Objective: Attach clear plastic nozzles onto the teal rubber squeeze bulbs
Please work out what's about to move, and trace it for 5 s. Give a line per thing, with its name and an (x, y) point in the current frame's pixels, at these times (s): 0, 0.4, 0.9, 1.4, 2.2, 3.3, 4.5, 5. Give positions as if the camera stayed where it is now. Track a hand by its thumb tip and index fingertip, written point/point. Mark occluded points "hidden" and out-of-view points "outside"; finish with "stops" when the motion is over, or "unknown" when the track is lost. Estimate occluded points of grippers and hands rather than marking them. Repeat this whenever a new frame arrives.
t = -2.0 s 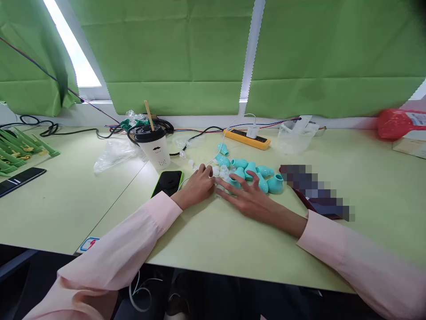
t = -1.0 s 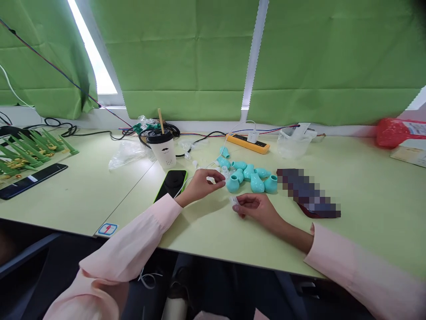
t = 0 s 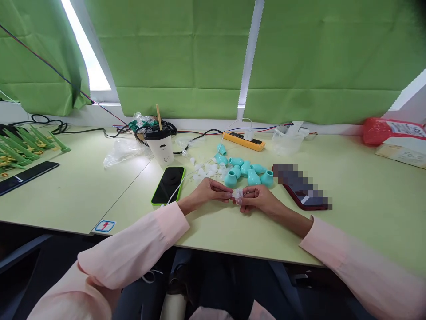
small white plastic valve: (234, 196) (232, 193) (233, 197) (232, 200) (232, 201) (238, 197) (243, 205) (241, 204)
teal rubber squeeze bulb: (230, 180) (230, 180) (230, 180) (230, 180) (230, 180) (230, 180) (225, 201) (225, 201)
left hand: (232, 197)/(234, 193) (232, 194)/(235, 192) (232, 199)/(234, 197) (233, 201)/(233, 200) (236, 200)/(236, 196) (232, 182)/(230, 166) (234, 208)/(234, 203) (231, 208)/(231, 207)
right hand: (239, 203)/(236, 200) (235, 198)/(234, 199) (234, 205)/(235, 204) (232, 208)/(231, 203) (232, 211)/(236, 206) (238, 202)/(236, 196) (241, 211)/(236, 199) (242, 209)/(241, 208)

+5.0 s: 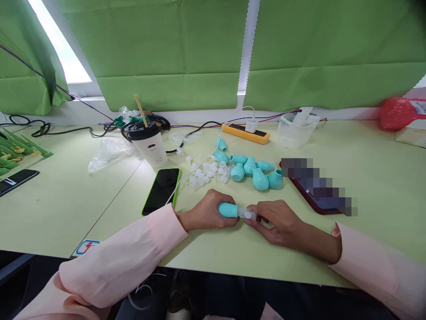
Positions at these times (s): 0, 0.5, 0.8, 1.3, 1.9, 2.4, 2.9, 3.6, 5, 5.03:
clear plastic nozzle body: (247, 213) (245, 215) (246, 214) (252, 203) (256, 198) (248, 207) (244, 205) (244, 203) (239, 209) (239, 209)
teal rubber squeeze bulb: (228, 210) (228, 213) (229, 213) (232, 210) (249, 215) (256, 221) (262, 213) (261, 212) (261, 216) (261, 216)
translucent nozzle tip: hidden hidden hidden hidden hidden hidden (204, 174) (211, 174) (230, 204) (230, 204)
left hand: (235, 219)/(235, 217) (233, 221)/(235, 219) (235, 221)/(234, 219) (245, 222)/(243, 203) (205, 170)/(204, 168) (205, 174)/(202, 174) (201, 176)/(208, 175) (215, 179)/(213, 172) (228, 211)/(231, 206) (228, 211)/(231, 206)
right hand: (250, 222)/(248, 219) (246, 223)/(255, 229) (243, 222)/(258, 228) (245, 212)/(247, 210) (252, 211)/(253, 203) (250, 217)/(249, 207) (249, 210)/(247, 205) (249, 208)/(246, 203) (245, 218)/(244, 206) (245, 219)/(244, 206)

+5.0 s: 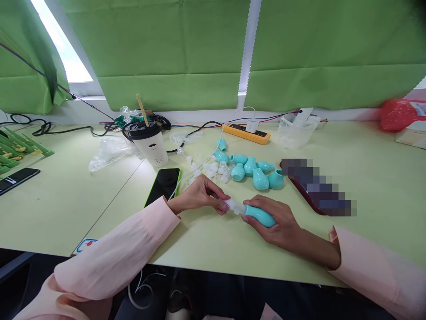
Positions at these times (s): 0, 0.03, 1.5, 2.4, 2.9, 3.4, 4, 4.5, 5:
clear plastic nozzle body: (240, 209) (240, 209) (266, 142) stops
teal rubber squeeze bulb: (261, 216) (261, 216) (262, 151) stops
translucent nozzle tip: (230, 204) (230, 203) (268, 137) (269, 136) stops
clear plastic nozzle body: hidden hidden hidden hidden hidden (223, 186) (223, 186) (224, 193) (242, 199)
left hand: (228, 210)/(231, 205) (228, 211)/(231, 205) (227, 191)/(232, 190) (213, 181)/(214, 172) (213, 184)/(215, 180) (212, 183)/(216, 176) (221, 196)/(224, 188) (221, 194)/(221, 186) (215, 185)/(214, 180)
right hand: (245, 218)/(245, 206) (245, 218)/(245, 206) (263, 147)/(266, 144) (266, 150)/(268, 143) (252, 168)/(247, 153) (232, 178)/(222, 173) (235, 182)/(231, 183) (228, 193)/(223, 185) (240, 201)/(235, 192)

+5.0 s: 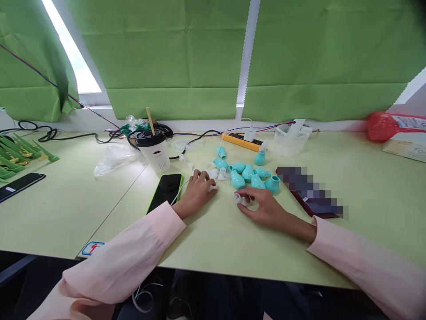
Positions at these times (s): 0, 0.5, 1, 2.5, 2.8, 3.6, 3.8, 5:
left hand: (216, 190)/(215, 185) (216, 188)/(215, 188) (231, 192)/(231, 195) (231, 194)/(232, 193) (231, 195)/(234, 191) (229, 205)/(242, 194) (229, 202)/(243, 187) (222, 201)/(242, 197)
right hand: (239, 205)/(235, 197) (242, 204)/(239, 199) (244, 200)/(238, 198) (235, 196)/(227, 198) (237, 194)/(230, 197) (239, 193)/(233, 198) (241, 190)/(234, 195) (238, 196)/(233, 200)

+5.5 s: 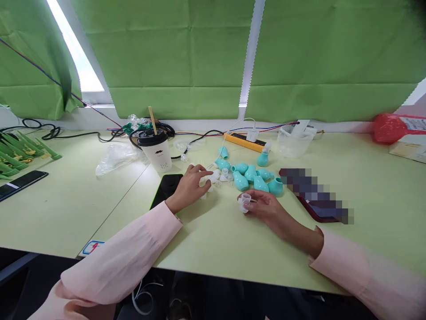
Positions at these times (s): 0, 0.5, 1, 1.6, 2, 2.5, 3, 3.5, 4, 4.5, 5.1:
clear plastic nozzle body: (244, 204) (254, 203) (257, 200) (254, 203) (250, 204) (251, 207) (252, 206) (261, 200) (266, 184) (253, 199) (250, 204)
small white plastic valve: (240, 202) (254, 201) (259, 196) (257, 201) (255, 204) (253, 207) (252, 203) (258, 197) (259, 179) (255, 191) (249, 205)
teal rubber squeeze bulb: (240, 181) (240, 181) (241, 180) (230, 195) (231, 197) (231, 199) (231, 202) (238, 203) (257, 204) (271, 217) (267, 215)
left hand: (210, 181)/(215, 175) (229, 179)/(232, 168) (241, 188)/(243, 176) (238, 201)/(239, 189) (239, 206)/(239, 195) (241, 208)/(239, 196) (244, 212)/(242, 199) (247, 214)/(247, 197) (217, 175)/(222, 173) (203, 200)/(206, 194) (206, 186)/(208, 189)
right hand: (244, 204)/(244, 199) (254, 205)/(253, 200) (259, 200)/(258, 196) (255, 210)/(253, 201) (257, 212)/(251, 202) (254, 215)/(247, 203) (251, 212)/(246, 208) (253, 206)/(255, 201) (265, 192)/(260, 186) (257, 203)/(253, 203) (254, 203)/(248, 206)

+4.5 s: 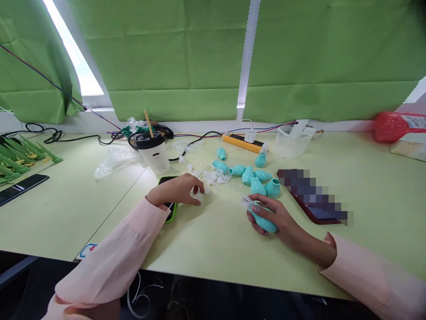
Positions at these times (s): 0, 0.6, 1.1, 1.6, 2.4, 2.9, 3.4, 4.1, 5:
clear plastic nozzle body: (248, 202) (245, 207) (245, 211) (244, 212) (244, 216) (248, 200) (247, 207) (246, 210) (246, 210)
small white plastic valve: (250, 194) (245, 208) (245, 214) (246, 215) (246, 218) hidden hidden hidden hidden
translucent nozzle tip: hidden hidden hidden hidden (223, 182) (238, 193) (239, 201) (237, 206) (239, 206)
left hand: (199, 202)/(203, 196) (202, 189)/(204, 191) (220, 168)/(222, 162) (224, 180)/(225, 178) (220, 185)/(224, 183) (239, 194)/(241, 185) (238, 203)/(239, 198) (236, 211)/(241, 208) (238, 212)/(244, 206)
right hand: (252, 206)/(248, 206) (249, 205)/(244, 208) (249, 209)/(246, 214) (249, 210)/(247, 214) (247, 219)/(246, 218) (250, 205)/(247, 202) (247, 214)/(246, 205) (246, 219)/(244, 206) (244, 219)/(240, 211)

